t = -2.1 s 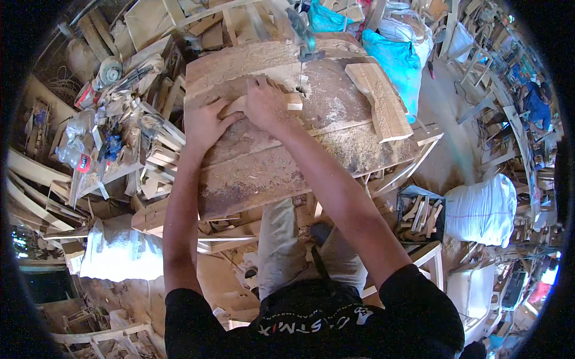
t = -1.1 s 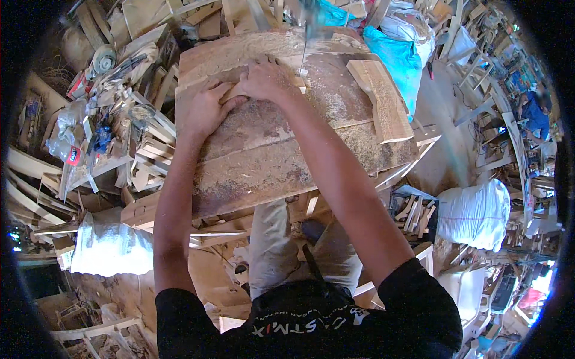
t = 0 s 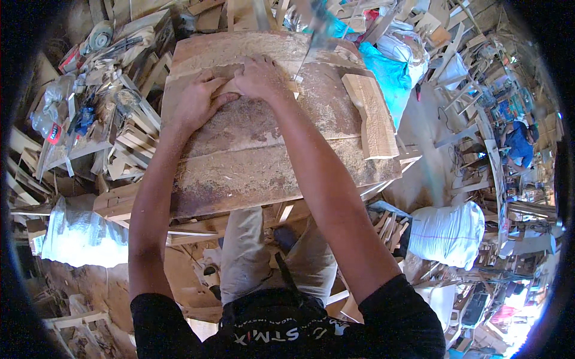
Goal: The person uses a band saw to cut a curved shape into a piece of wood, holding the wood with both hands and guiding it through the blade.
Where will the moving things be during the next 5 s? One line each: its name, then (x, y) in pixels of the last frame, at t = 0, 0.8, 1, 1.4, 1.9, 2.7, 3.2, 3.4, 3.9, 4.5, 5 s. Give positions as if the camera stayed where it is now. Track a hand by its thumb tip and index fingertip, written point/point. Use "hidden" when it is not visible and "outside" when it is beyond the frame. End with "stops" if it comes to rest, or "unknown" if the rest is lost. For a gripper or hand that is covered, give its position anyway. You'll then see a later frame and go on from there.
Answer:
narrow curved wood piece: (253, 85) (249, 85) (252, 83) (250, 87) (254, 85) (253, 84) (237, 84) (249, 84) stops

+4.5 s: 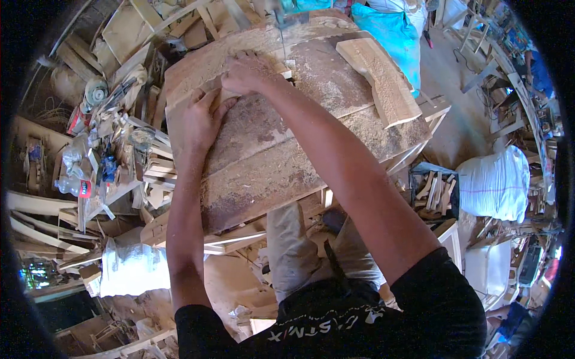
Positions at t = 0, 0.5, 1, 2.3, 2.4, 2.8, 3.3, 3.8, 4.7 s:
narrow curved wood piece: (244, 84) (245, 81) (243, 80) (235, 93) (238, 105) (309, 160) (427, 224) (456, 205) hidden
wide wooden board with wavy edge: (382, 81) (382, 81) (382, 81) (382, 81) (382, 81) (382, 81) (382, 81) (382, 81) (370, 74)
left hand: (234, 100)/(219, 89) (230, 101)/(216, 88) (228, 100)/(216, 88) (210, 127)/(201, 114) (217, 145)/(215, 135) (291, 185)/(313, 187) (275, 202)/(277, 198) (180, 181)/(168, 167) (198, 190)/(179, 179)
right hand: (227, 77)/(233, 57) (226, 76)/(231, 60) (226, 76)/(228, 58) (381, 202)/(376, 186) (399, 202)/(395, 190) (374, 212)/(373, 192) (414, 231)/(409, 231) (438, 200)/(447, 200) (349, 76)/(361, 47)

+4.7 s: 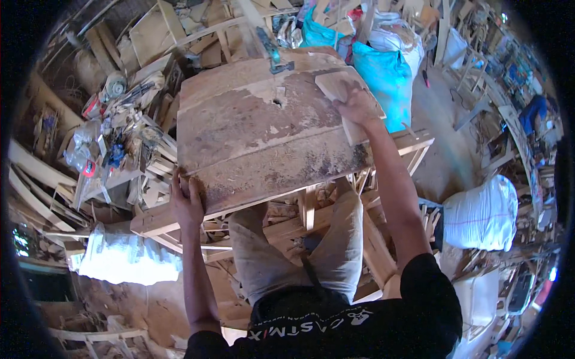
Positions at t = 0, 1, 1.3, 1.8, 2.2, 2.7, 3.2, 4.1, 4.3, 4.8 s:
wide wooden board with wavy edge: (350, 103) (331, 131) (323, 143) (292, 155) (292, 155) (292, 155) (292, 155) (292, 155) (289, 155) (334, 143)
left hand: (192, 180)/(178, 169) (269, 186)/(258, 166) (300, 170)/(289, 149) (229, 127)/(220, 114) (183, 157)/(174, 158) (185, 157)/(180, 151) (187, 153)/(178, 157) (185, 154)/(173, 157) (188, 151)/(176, 155) (189, 148)/(180, 154)
right hand: (331, 104)/(345, 80) (370, 117)/(377, 102) (365, 147)/(373, 132) (351, 175)/(367, 154) (377, 127)/(383, 133) (380, 125)/(385, 132) (381, 124)/(385, 131) (372, 132)/(389, 117) (315, 202)/(313, 161) (378, 168)/(354, 154)

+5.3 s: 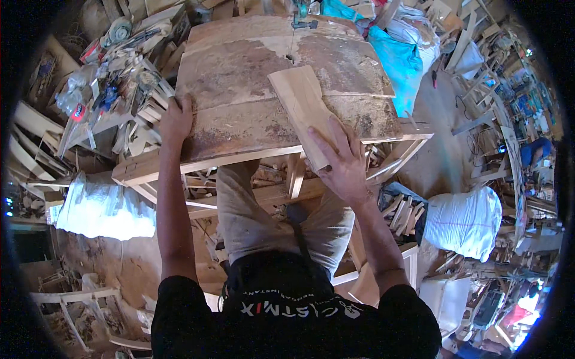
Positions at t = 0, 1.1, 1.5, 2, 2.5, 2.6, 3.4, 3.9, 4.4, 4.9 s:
wide wooden board with wavy edge: (307, 114) (288, 108) (296, 112) (274, 122) (274, 110) (279, 107) (289, 97) (293, 96) stops
left hand: (188, 95)/(174, 103) (276, 160)/(264, 134) (254, 133)/(256, 112) (257, 65)/(262, 51) (270, 52)/(266, 38) (271, 51)/(264, 37) (278, 44)/(271, 34) stops
right hand: (314, 165)/(313, 130) (318, 96)/(324, 76) (332, 151)/(344, 134) (283, 182)/(296, 126) (259, 160)/(290, 103) (264, 149)/(296, 99) (278, 115)/(302, 84) (285, 112)/(305, 82) (290, 109)/(307, 81) (294, 107)/(308, 81)

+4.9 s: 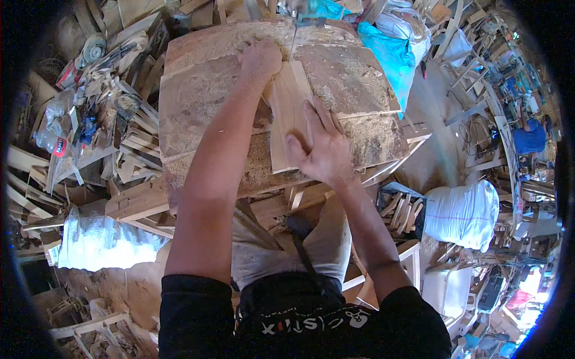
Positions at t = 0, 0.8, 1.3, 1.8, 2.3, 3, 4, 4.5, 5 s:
wide wooden board with wavy edge: (293, 114) (291, 109) (292, 107) (290, 105) (285, 105) (288, 101) (287, 98) (283, 95) (286, 93)
left hand: (272, 53)/(262, 42) (270, 51)/(261, 40) (269, 46)/(262, 38) (268, 44)/(261, 36) (258, 47)/(253, 37) (267, 43)/(261, 34) (266, 42)/(259, 32) (262, 40)/(255, 32) (267, 39)/(261, 29)
right hand: (296, 137)/(311, 104) (294, 131)/(310, 101) (293, 129)/(309, 98) (293, 125)/(307, 96) (289, 124)/(302, 93) (295, 117)/(306, 90) (295, 112)/(304, 85) (290, 109)/(301, 83) (291, 108)/(303, 83)

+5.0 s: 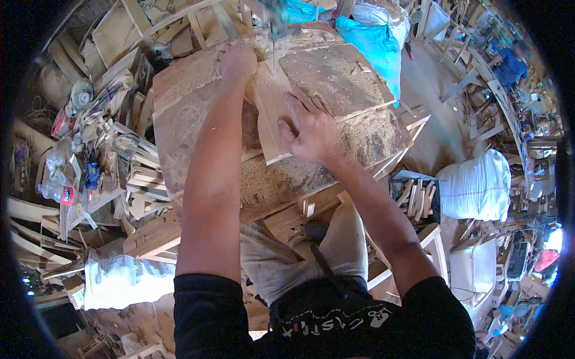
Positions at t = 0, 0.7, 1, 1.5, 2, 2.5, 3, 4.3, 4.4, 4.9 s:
wide wooden board with wavy edge: (277, 108) (273, 105) (272, 104) (269, 102) (271, 100) (264, 103) (262, 104) (260, 98) stops
left hand: (246, 57)/(238, 48) (243, 53)/(236, 47) (243, 51)/(236, 47) (244, 50)/(238, 43) (251, 52)/(244, 43) (266, 51)/(255, 50) (269, 51)/(256, 55) (275, 49)/(263, 49) stops
right hand: (284, 123)/(290, 95) (278, 121)/(287, 93) (278, 117)/(285, 91) (273, 118)/(283, 90) (275, 115)/(283, 89) (268, 115)/(281, 87) (288, 146)/(286, 114) (276, 140)/(276, 108) stops

